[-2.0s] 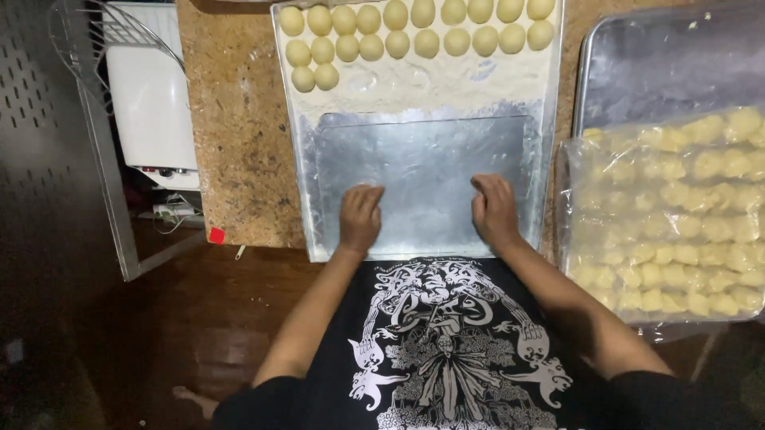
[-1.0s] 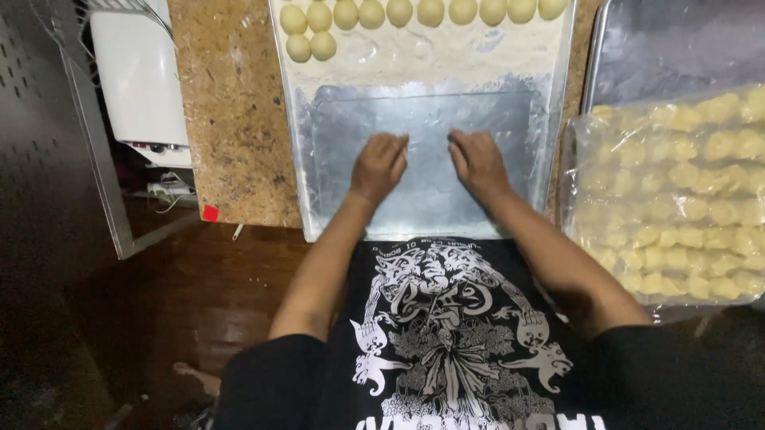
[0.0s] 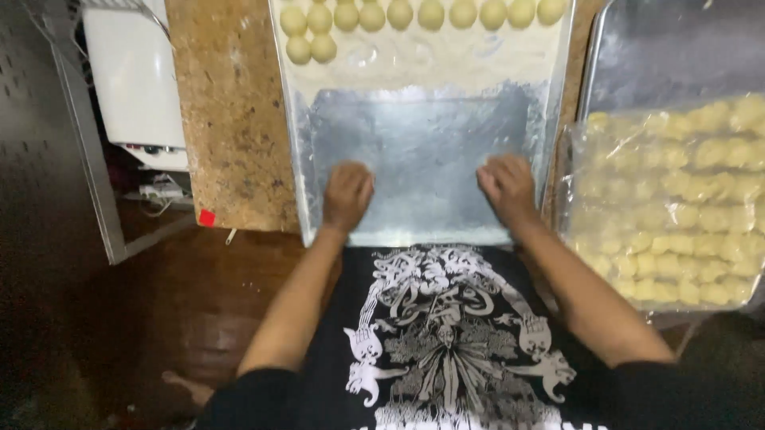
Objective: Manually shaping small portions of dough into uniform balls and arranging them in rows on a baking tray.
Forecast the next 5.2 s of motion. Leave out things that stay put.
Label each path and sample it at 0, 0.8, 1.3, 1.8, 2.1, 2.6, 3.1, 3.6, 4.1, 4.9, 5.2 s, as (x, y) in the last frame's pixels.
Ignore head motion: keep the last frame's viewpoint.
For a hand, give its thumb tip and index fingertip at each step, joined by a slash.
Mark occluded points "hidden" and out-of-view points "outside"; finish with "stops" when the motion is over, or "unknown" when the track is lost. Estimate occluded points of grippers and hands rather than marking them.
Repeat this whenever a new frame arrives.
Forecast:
left hand: (376, 167)/(373, 169) (385, 175)/(382, 176) (413, 163)/(409, 162) (385, 165)/(378, 165) (394, 157)/(390, 161) (411, 179)/(406, 180) (394, 148)/(384, 128) (366, 137)/(351, 108) (369, 138)/(355, 113) (392, 147)/(395, 135) (407, 140)/(412, 127)
right hand: (473, 163)/(480, 164) (459, 179)/(490, 152) (455, 180)/(483, 151) (456, 178)/(483, 147) (458, 180)/(485, 149) (456, 179)/(484, 147) (445, 152)/(465, 131) (430, 151)/(433, 147) (466, 157)/(469, 152) (470, 178)/(503, 142) (477, 175)/(506, 140)

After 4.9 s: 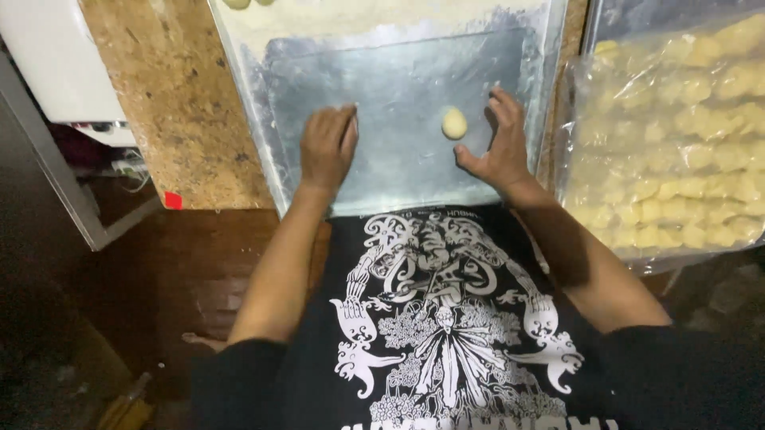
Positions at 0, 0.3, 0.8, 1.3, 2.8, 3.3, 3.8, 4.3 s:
yellow dough ball: (454, 123) (454, 123) hidden hidden (458, 141) (449, 94) (365, 52) hidden
left hand: (361, 116)/(362, 102) (377, 106)/(381, 90) (324, 110)/(295, 81) (315, 107)/(285, 81) (456, 206)/(438, 143) (353, 157)/(326, 129) (318, 141)/(287, 112) (309, 141)/(284, 109)
right hand: (453, 144)/(489, 98) (461, 140)/(492, 96) (427, 95)/(433, 93) (432, 119)/(434, 115) (466, 145)/(456, 122) (439, 132)/(435, 99) (358, 72)/(346, 34) unknown

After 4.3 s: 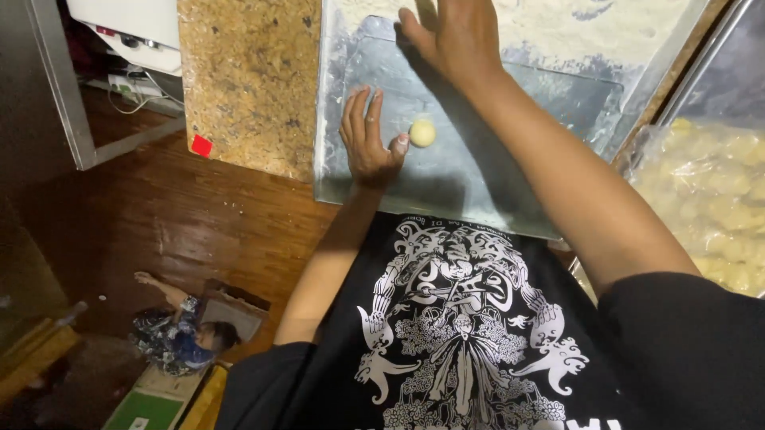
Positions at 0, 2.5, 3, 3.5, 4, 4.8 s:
yellow dough ball: hidden (723, 147) (723, 147) (731, 153) (625, 148) (464, 128)
yellow dough ball: (681, 128) (681, 128) (681, 128) (681, 128) (681, 128) (677, 150)
clear plastic sheet: (699, 209) hidden (736, 251) (728, 268) stops
left hand: (401, 137)/(379, 95) (418, 133)/(399, 96) (416, 132)/(398, 99) (412, 136)/(394, 104) (489, 177)/(477, 115) (456, 138)/(475, 116)

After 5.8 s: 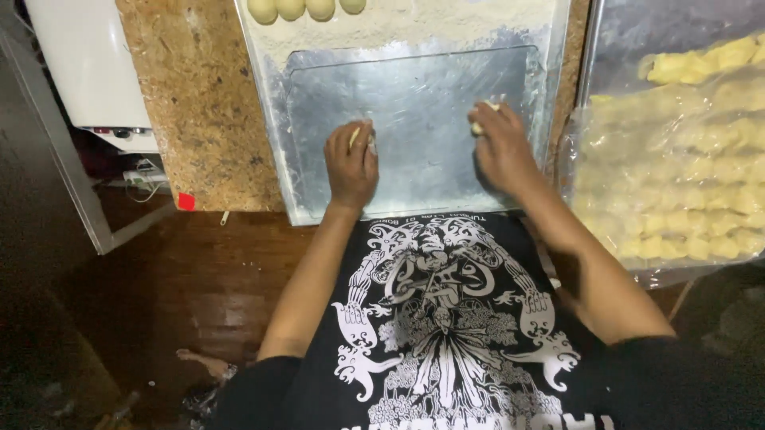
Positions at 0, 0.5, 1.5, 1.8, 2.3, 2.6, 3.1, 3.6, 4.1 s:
left hand: (376, 145)/(376, 123) (371, 113)/(361, 77) (364, 146)/(369, 126) (358, 110)/(353, 86) (359, 137)/(362, 118) (371, 112)/(370, 93) (363, 143)/(368, 130) (401, 146)/(398, 143) (396, 119)/(393, 115)
right hand: (485, 143)/(478, 112) (482, 92)/(482, 69) (471, 135)/(459, 124) (474, 101)/(475, 89) (476, 121)/(476, 106) (477, 102)/(478, 81) (467, 132)/(479, 115) (449, 129)/(456, 128) (450, 111)/(457, 112)

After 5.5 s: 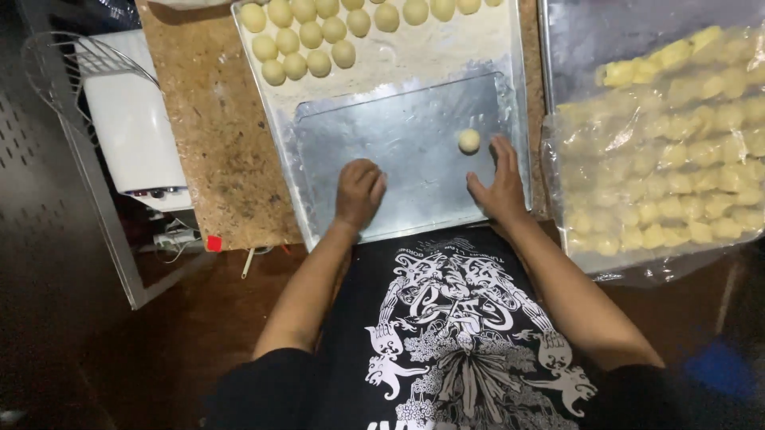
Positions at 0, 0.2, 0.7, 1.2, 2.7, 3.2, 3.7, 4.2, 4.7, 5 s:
yellow dough ball: (469, 141) (469, 141) (469, 141) (459, 141) (453, 133) (453, 133) (453, 133) (453, 133) hidden hidden
left hand: (386, 171)/(383, 172) (387, 143)/(383, 144) (388, 173)/(385, 172) (367, 147)/(362, 135) (372, 136)/(371, 119) (400, 151)/(402, 139) (391, 133)/(393, 120) (392, 158)/(386, 142) (351, 148)/(324, 125) (349, 147)/(320, 125)
right hand: (469, 178)/(493, 142) (474, 179)/(491, 145) (475, 175)/(496, 141) (437, 138)/(456, 121) (453, 146)/(487, 108) (449, 157)/(476, 122) (449, 152)/(475, 116) (443, 150)/(468, 117) (427, 141)/(428, 141) (437, 142)/(439, 141)

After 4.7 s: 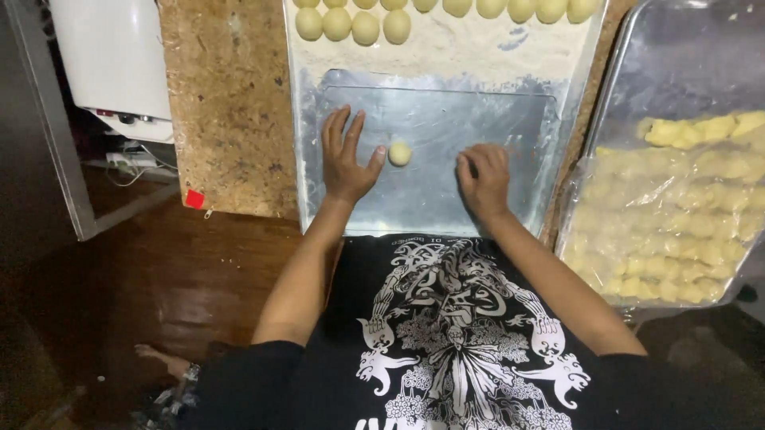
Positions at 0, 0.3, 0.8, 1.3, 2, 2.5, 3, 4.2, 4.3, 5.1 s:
yellow dough ball: hidden hidden hidden (481, 159) (482, 157) (500, 162) (482, 173) (550, 159) (555, 180) (495, 139)
left hand: (383, 144)/(360, 111) (381, 142)/(355, 109) (384, 144)/(358, 112) (384, 143)/(357, 111) (382, 145)/(356, 113) (384, 143)/(358, 112) (491, 221)/(495, 180) (383, 152)/(360, 121) stops
right hand: (463, 153)/(465, 153) (474, 157)/(476, 157) (451, 158)/(453, 155) (465, 171)/(481, 145) (472, 165)/(482, 146) (510, 164)/(500, 147) (498, 173)/(486, 152) (520, 169)/(532, 154) (517, 179)/(527, 168) (497, 153)/(498, 120)

